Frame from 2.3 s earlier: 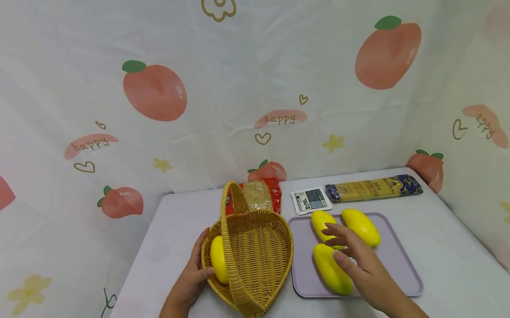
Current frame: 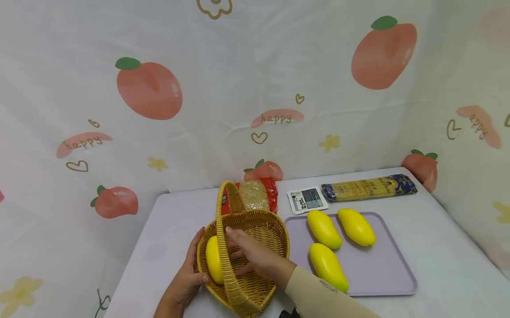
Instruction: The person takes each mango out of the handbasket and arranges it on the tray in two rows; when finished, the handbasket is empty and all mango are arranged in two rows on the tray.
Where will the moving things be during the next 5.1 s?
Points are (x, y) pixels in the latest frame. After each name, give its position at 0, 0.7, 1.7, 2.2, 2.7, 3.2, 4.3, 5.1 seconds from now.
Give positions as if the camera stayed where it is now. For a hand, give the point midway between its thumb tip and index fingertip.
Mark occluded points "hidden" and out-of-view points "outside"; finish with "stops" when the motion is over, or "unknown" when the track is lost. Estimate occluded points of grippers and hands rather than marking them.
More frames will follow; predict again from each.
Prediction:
yellow mango: (215, 260) (216, 270) (240, 256) (263, 248) (282, 254) (315, 248) (364, 266) (367, 265)
right hand: (223, 234) (212, 260) (232, 248) (254, 240) (276, 246) (311, 237) (361, 270) (370, 276)

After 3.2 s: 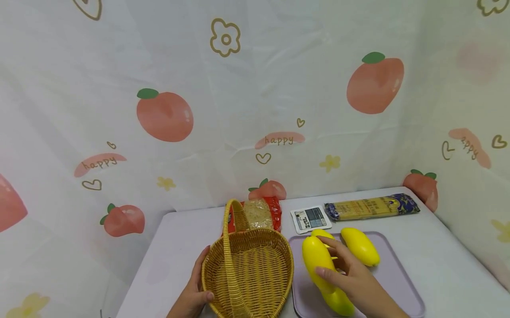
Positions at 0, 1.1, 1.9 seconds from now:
yellow mango: (319, 264) (370, 285) (373, 284)
right hand: (314, 252) (366, 289) (376, 295)

